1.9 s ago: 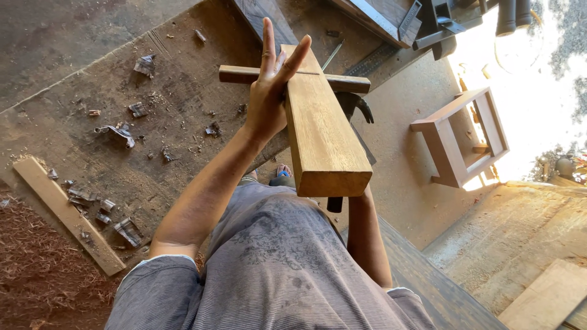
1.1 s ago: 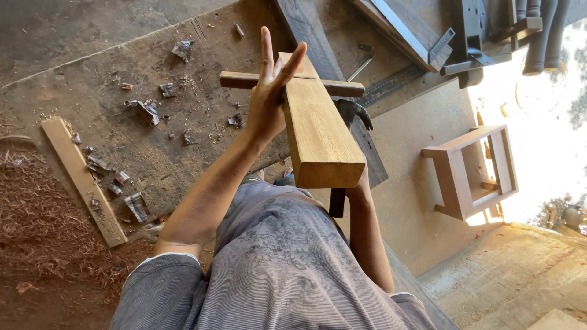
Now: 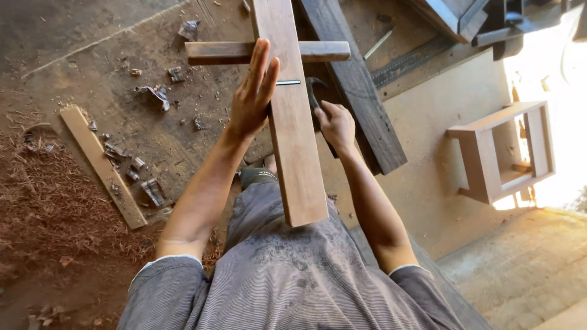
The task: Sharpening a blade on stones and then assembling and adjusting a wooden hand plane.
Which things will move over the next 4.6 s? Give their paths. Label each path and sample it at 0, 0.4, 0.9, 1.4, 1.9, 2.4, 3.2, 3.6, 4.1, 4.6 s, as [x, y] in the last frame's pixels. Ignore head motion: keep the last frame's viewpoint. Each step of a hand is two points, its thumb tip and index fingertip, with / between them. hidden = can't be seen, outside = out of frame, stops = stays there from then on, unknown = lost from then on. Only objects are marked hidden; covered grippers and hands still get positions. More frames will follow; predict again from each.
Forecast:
wooden hand plane with cross handle: [290, 105] [354, 121] [425, 171] [438, 187] [440, 189] [426, 200] [289, 111] [306, 81] [353, 26] [332, 24]
claw hammer: [324, 119] [327, 122] [331, 127] [331, 127] [331, 127] [331, 127] [340, 163] [344, 177] [364, 136] [361, 111]
left hand: [267, 79]/[279, 57] [342, 92]/[355, 72] [402, 138]/[406, 124] [415, 154]/[421, 141] [416, 158]/[421, 144] [419, 169]/[434, 144] [270, 82]/[257, 46] [291, 46]/outside [312, 43]/outside [327, 68]/[306, 11]
right hand: [317, 113]/[316, 107] [376, 175]/[326, 172] [457, 217]/[428, 192] [471, 233]/[448, 210] [473, 238]/[450, 214] [452, 244]/[416, 220] [311, 129]/[319, 114] [332, 153]/[335, 153] [349, 151]/[364, 149] [349, 111]/[357, 103]

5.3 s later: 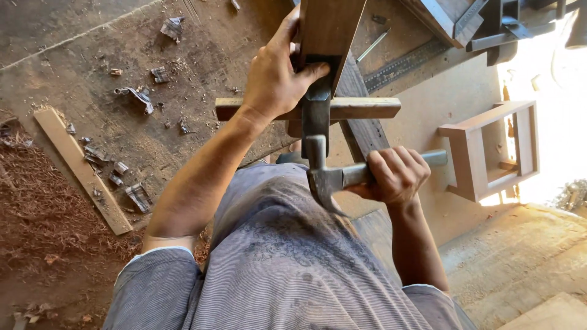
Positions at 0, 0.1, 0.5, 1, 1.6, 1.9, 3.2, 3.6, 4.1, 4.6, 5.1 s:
wooden hand plane with cross handle: [323, 50] [326, 52] [323, 51] [293, 114] [303, 128] [305, 130] [335, 104] [332, 104] [219, 49] [216, 58] [316, 109]
claw hammer: [362, 172] [364, 150] [367, 147] [368, 123] [369, 101] [369, 101] [369, 101] [369, 101] [385, 130] [347, 200] [375, 224]
left hand: [330, 68]/[301, 2] [335, 75]/[313, 4] [325, 74]/[306, 18] [275, 72]/[280, 53] [303, 93]/[307, 78] [297, 84]/[296, 62] [320, 64]/[324, 24] [319, 62]/[320, 24] [271, 62]/[262, 55] [266, 65]/[256, 60] [291, 63]/[295, 31]
right hand: [340, 185]/[372, 159] [336, 156]/[378, 144] [342, 156]/[375, 142] [356, 118]/[367, 106] [369, 198]/[312, 131] [335, 201]/[299, 112] [325, 183]/[330, 176] [321, 167]/[332, 143] [362, 122]/[375, 112] [314, 153]/[324, 134] [335, 179]/[342, 166]

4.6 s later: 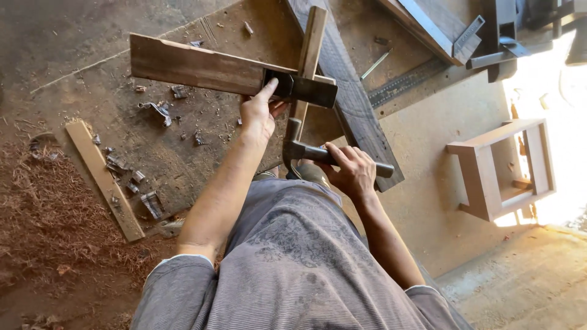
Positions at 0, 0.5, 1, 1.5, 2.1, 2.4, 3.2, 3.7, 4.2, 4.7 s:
wooden hand plane with cross handle: [229, 75] [319, 119] [344, 122] [354, 124] [363, 122] [365, 120] [334, 67] [325, 63] [340, 62] [344, 65]
claw hammer: [328, 156] [363, 198] [381, 221] [370, 214] [368, 211] [373, 201] [364, 178] [350, 163] [340, 164] [364, 158]
left hand: [275, 81]/[265, 77] [297, 78]/[300, 49] [335, 87]/[340, 54] [349, 87]/[356, 51] [359, 82]/[367, 48] [355, 74]/[364, 40] [337, 73]/[318, 25] [327, 68]/[307, 30] [346, 50]/[328, 36] [347, 54]/[331, 43]
right hand: [318, 162]/[328, 144] [340, 189]/[346, 177] [335, 197]/[341, 188] [334, 200]/[343, 188] [337, 198]/[344, 188] [337, 196]/[344, 192] [348, 183]/[380, 166] [351, 175]/[383, 155] [332, 180]/[345, 153] [345, 170]/[367, 145]

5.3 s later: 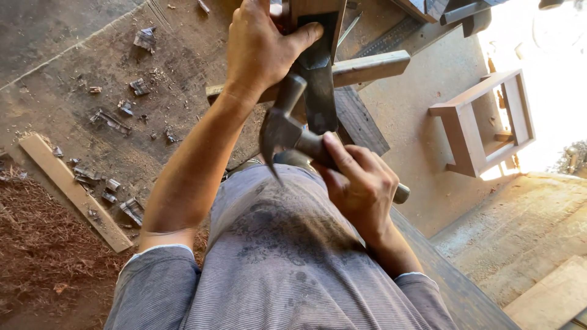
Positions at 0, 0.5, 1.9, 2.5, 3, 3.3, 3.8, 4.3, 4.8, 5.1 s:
wooden hand plane with cross handle: [316, 29] [314, 36] [355, 35] [358, 34] outside outside outside outside [288, 15] [251, 34]
claw hammer: [323, 151] [368, 152] [385, 157] [384, 151] [427, 142] [434, 157] [420, 144] [390, 143] [344, 137] [326, 142]
left hand: [319, 26]/[294, 10] [316, 43]/outside [358, 45]/outside [357, 48]/outside [445, 4]/outside [451, 12]/outside [415, 19]/outside [372, 9]/outside [287, 45]/outside [259, 64]/outside
right hand: [315, 163]/[328, 134] [350, 166]/[381, 142] [358, 164]/[399, 145] [358, 157]/[397, 141] [396, 144]/[445, 133] [402, 154]/[453, 146] [392, 144]/[438, 137] [361, 147]/[403, 129] [322, 151]/[354, 123] [308, 157]/[334, 127]

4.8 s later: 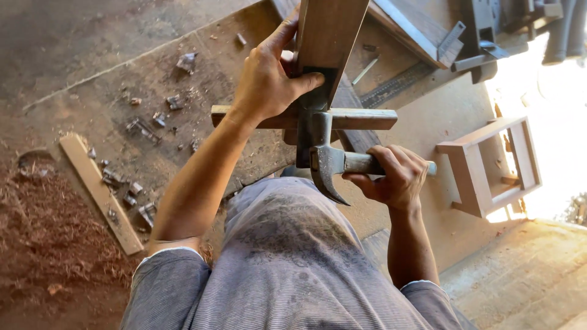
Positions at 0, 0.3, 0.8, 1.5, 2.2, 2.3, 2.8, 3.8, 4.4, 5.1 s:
wooden hand plane with cross handle: [323, 57] [290, 69] [242, 126] [270, 126] [288, 119] [288, 119] [282, 127] [446, 199] [474, 229] [425, 186]
claw hammer: [362, 163] [348, 166] [331, 170] [341, 178] [350, 194] [350, 193] [366, 134] stops
left hand: [319, 80]/[299, 7] [292, 94]/[264, 27] [237, 102]/[216, 79] [246, 96]/[233, 72] [271, 87]/[259, 61] [272, 86]/[260, 60] [263, 94]/[252, 71] [433, 164]/[431, 130] [452, 183]/[468, 162] [421, 152]/[423, 122]
right hand: [340, 175]/[371, 152] [327, 179]/[352, 154] [320, 180]/[331, 165] [317, 180]/[324, 171] [328, 177]/[330, 181] [330, 175]/[332, 178] [358, 135]/[366, 125] [482, 250]/[449, 220] [514, 282]/[485, 253] [458, 241]/[414, 217]

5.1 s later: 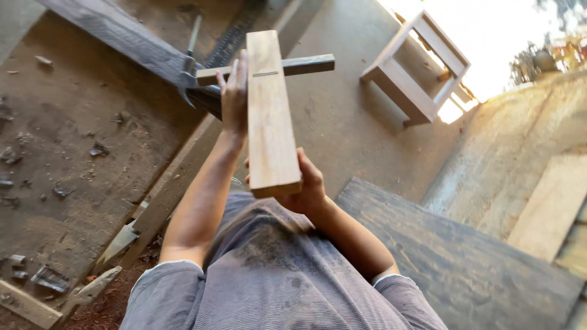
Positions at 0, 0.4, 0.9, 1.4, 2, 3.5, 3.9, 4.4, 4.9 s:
wooden hand plane with cross handle: [270, 112] [132, 94] [65, 68] [91, 70] [126, 77] [125, 70] [130, 74] [122, 72] [130, 72]
metal try square: outside outside outside outside outside [34, 19] [42, 24] [29, 30] outside
left hand: [268, 82]/[243, 51] [123, 58]/[30, 32] [36, 42]/outside [71, 54]/[37, 36] [91, 57]/[69, 43] [83, 46]/[70, 40] [88, 51]/[76, 45] [75, 47]/[82, 57] [90, 55]/[58, 38]
right hand: [302, 147]/[257, 146] [250, 19]/[253, 11] outside outside outside [89, 15]/outside [97, 14]/[57, 2] [90, 21]/[44, 7] [61, 19]/[10, 15]

